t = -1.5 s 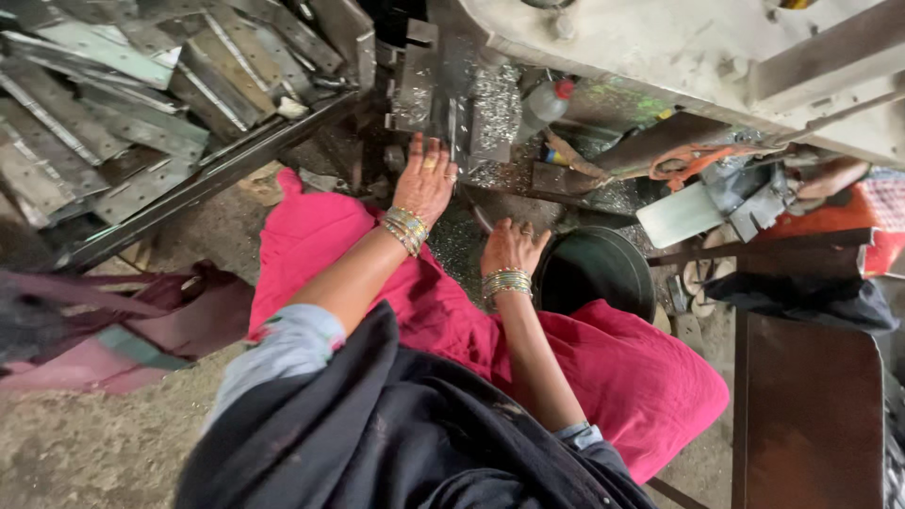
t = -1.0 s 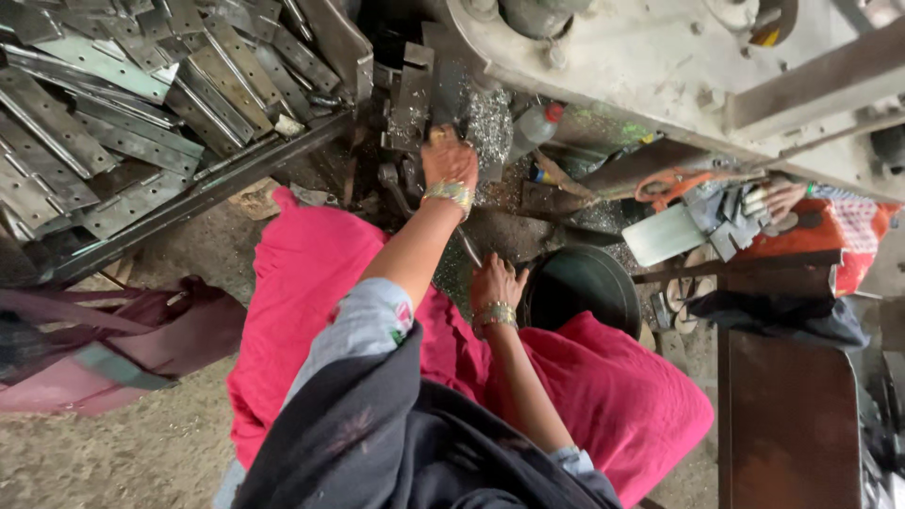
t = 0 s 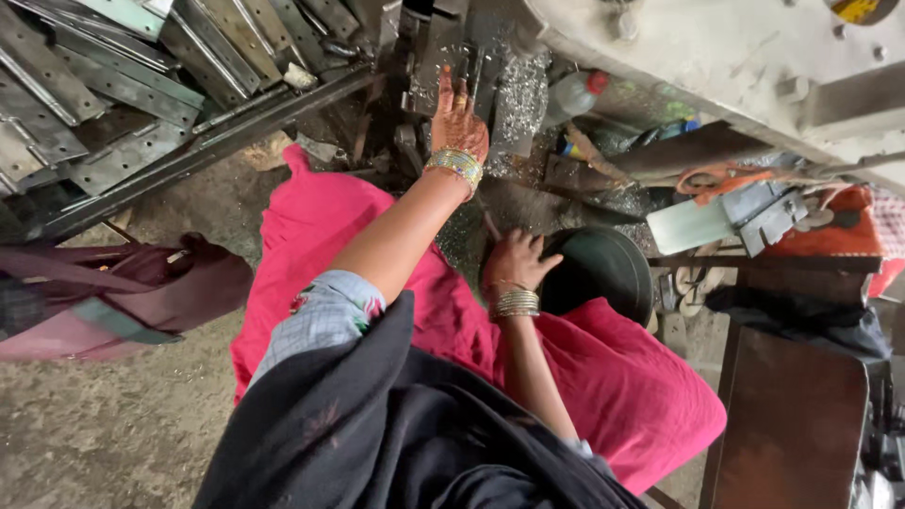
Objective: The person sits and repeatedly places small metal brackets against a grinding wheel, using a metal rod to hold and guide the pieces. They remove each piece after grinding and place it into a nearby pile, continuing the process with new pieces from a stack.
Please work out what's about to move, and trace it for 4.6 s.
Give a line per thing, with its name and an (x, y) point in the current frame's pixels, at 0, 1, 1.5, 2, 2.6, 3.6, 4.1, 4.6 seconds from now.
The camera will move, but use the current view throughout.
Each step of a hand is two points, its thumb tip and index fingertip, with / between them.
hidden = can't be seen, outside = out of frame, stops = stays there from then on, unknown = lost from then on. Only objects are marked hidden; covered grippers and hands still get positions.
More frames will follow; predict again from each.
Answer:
bent metal lever handle: (491, 226) (479, 242) (499, 229) (498, 231) (492, 222) (477, 244) (482, 236) (479, 230)
steel hinge with holes: (474, 68) (454, 38) (302, 48) (277, 55) (241, 65) stops
steel hinge with holes: hidden hidden hidden hidden (471, 66) (444, 68) (466, 60) (472, 25)
left hand: (473, 138)/(463, 126) (460, 83)/(456, 82) (372, 74)/(371, 69) (282, 37)/(292, 30) (482, 116)/(477, 107) (464, 130)/(457, 121) (477, 107)/(468, 102) (474, 80)/(466, 76)
right hand: (497, 255)/(510, 244) (494, 263)/(507, 251) (508, 254)/(520, 248) (511, 250)/(520, 239) (497, 244)/(512, 236) (480, 268)/(485, 244) (479, 267)/(480, 237) (484, 267)/(493, 247)

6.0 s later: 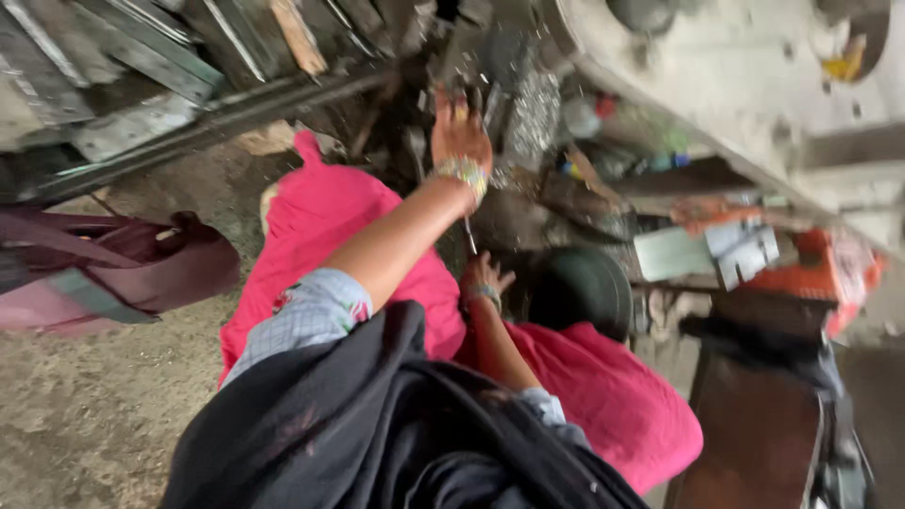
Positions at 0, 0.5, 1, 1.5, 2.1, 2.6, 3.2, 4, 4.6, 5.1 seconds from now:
bent metal lever handle: (472, 243) (476, 244) (488, 237) (484, 231) (491, 238) (489, 228) (496, 230) (492, 236) (483, 236) (488, 247)
steel hinge with holes: (474, 92) (497, 89) (514, 75) (509, 24) (392, 23) (312, 22) stops
left hand: (457, 113)/(460, 92) (495, 138)/(491, 125) (500, 123)/(493, 114) (495, 39)/(495, 11) (333, 14)/(347, 3) (483, 86)/(487, 67) (471, 118)/(461, 102) (466, 124)/(457, 104) (499, 132)/(491, 119) (495, 142)/(486, 135)
right hand: (470, 266)/(480, 251) (475, 268)/(490, 250) (479, 273)/(491, 243) (475, 282)/(487, 255) (493, 265)/(502, 262) (493, 257)/(502, 250) (508, 248)/(515, 231) (492, 253)/(505, 247) (488, 258)/(502, 244) (481, 265)/(491, 255)

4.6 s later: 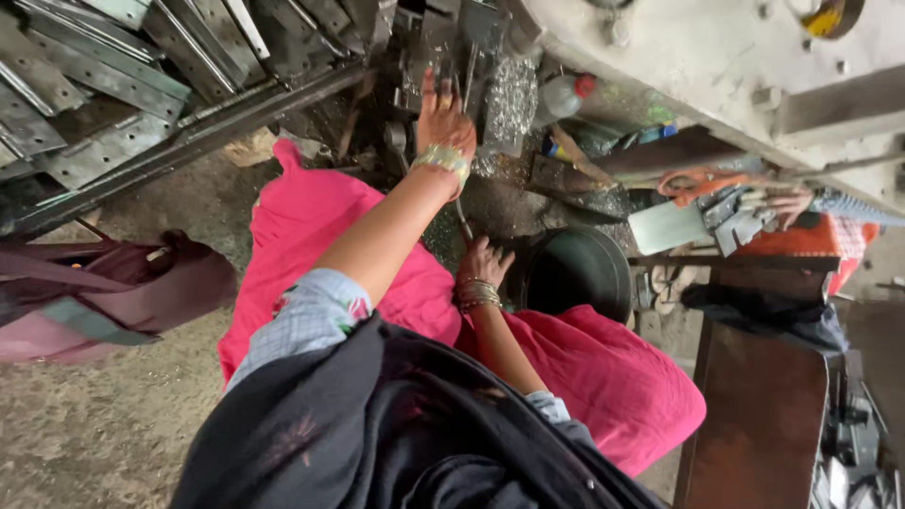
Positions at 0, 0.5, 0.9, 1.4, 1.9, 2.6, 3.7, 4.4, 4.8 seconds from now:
bent metal lever handle: (465, 229) (471, 240) (461, 229) (459, 242) (481, 217) (484, 204) (460, 225) (465, 227) (468, 229)
steel hinge with holes: (461, 78) (465, 87) (463, 54) (465, 47) (464, 86) (461, 78) (451, 61) (449, 20) hidden
left hand: (465, 122)/(456, 110) (461, 133)/(453, 127) (462, 109)/(453, 119) (461, 82)/(456, 70) (458, 160)/(463, 136) (441, 108)/(447, 105) (456, 113)/(447, 113) (452, 73)/(455, 52) unknown
right hand: (473, 250)/(485, 235) (466, 259)/(475, 246) (466, 257)/(477, 243) (463, 263)/(475, 244) (496, 233)/(502, 225) (497, 228)/(507, 216) (472, 247)/(483, 237) (470, 263)/(480, 244) (482, 252)/(486, 245)

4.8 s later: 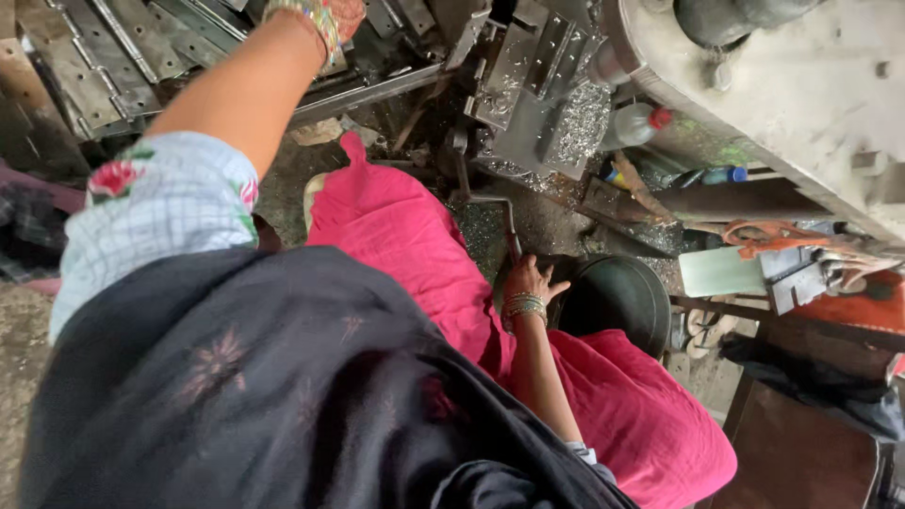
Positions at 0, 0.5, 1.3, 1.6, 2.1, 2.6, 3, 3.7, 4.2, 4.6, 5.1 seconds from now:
bent metal lever handle: (512, 240) (517, 233) (503, 244) (521, 234) (509, 232) (497, 232) (521, 225) (532, 220) (515, 239) (507, 241) (516, 238)
steel hinge with holes: hidden hidden (527, 93) (522, 89) (527, 67) (534, 27) (532, 101) (537, 93) (529, 88) (532, 78) (546, 59)
right hand: (522, 265)/(527, 259) (523, 264)/(528, 258) (504, 277)/(521, 251) (523, 260)/(528, 242) (514, 260)/(521, 253) (505, 261)/(516, 250) (536, 249)/(544, 244) (542, 246)/(550, 234) (524, 265)/(534, 259) (513, 270)/(523, 261) (519, 267)/(531, 262)

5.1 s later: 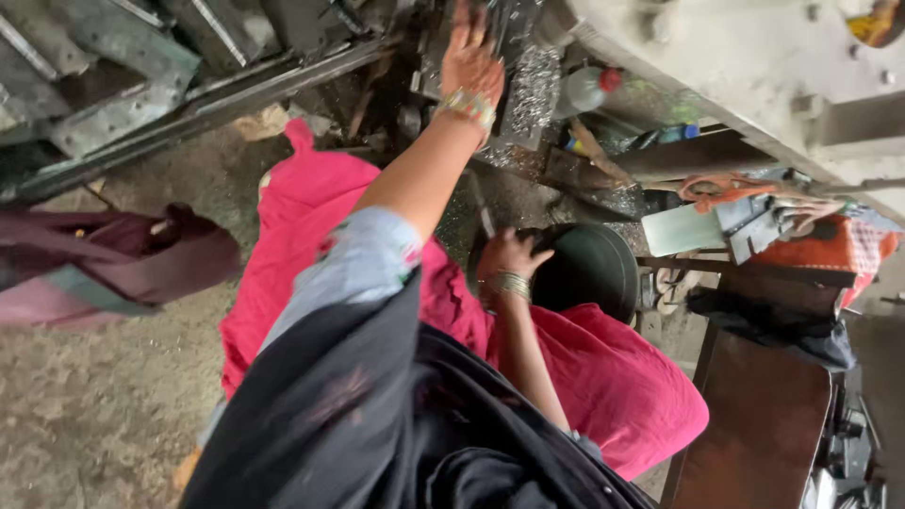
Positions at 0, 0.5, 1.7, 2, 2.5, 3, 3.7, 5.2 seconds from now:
steel hinge with holes: (491, 25) (418, 23) (193, 16) stops
steel hinge with holes: hidden hidden (466, 91) (469, 84) (470, 59) (475, 54) (479, 14) (489, 77)
left hand: (480, 63)/(480, 42) (411, 52)/(403, 54) (440, 61)/(452, 51) (473, 126)/(463, 129) (469, 115)/(460, 117) (488, 79)/(492, 52) (481, 47)/(478, 36) (450, 84)/(455, 64)
right hand: (490, 245)/(502, 239) (482, 255)/(492, 238) (498, 242)/(500, 237) (507, 234)/(510, 214) (485, 247)/(496, 240) (489, 249)/(501, 235) (479, 254)/(489, 235) (478, 252)/(489, 237)

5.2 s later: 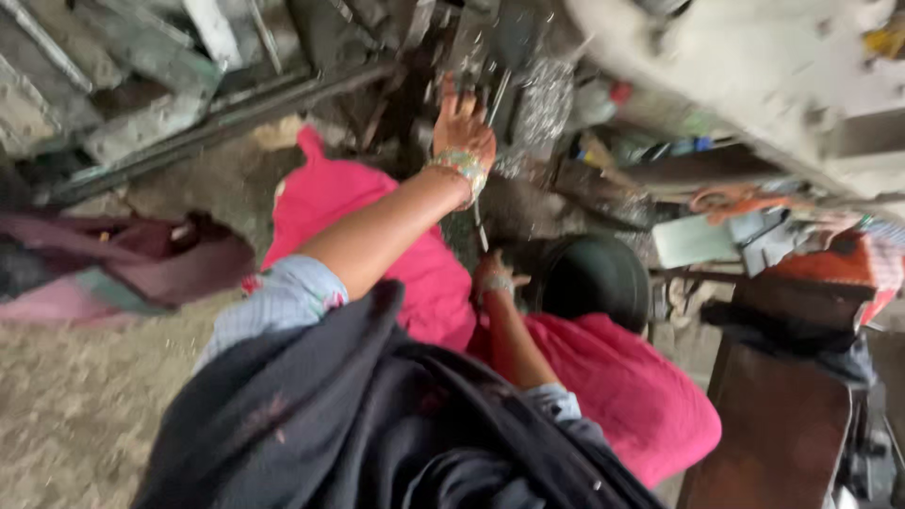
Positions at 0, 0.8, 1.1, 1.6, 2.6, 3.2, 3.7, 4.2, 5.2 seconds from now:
bent metal lever handle: (481, 236) (472, 231) (488, 220) (482, 224) hidden (484, 213) (476, 213) (459, 222) (467, 229)
steel hinge with holes: (484, 88) (480, 49) (480, 26) (359, 35) hidden hidden hidden hidden hidden
steel hinge with holes: hidden hidden hidden hidden (472, 152) (460, 85) (457, 83) (460, 54) (473, 34)
left hand: (446, 94)/(451, 76) (474, 87)/(470, 74) (470, 64)/(466, 53) (362, 68)/(356, 72) (471, 151)/(466, 135) (465, 130)/(459, 118) (461, 133)/(457, 133) (461, 112)/(450, 102) (425, 43)/(437, 23)
right hand: (477, 259)/(488, 244) (481, 254)/(485, 227) (495, 254)/(501, 231) (493, 252)/(503, 243) (477, 180)/(483, 160) (499, 238)/(507, 237) (483, 246)/(495, 240) (473, 247)/(484, 236) (476, 243)/(483, 239)

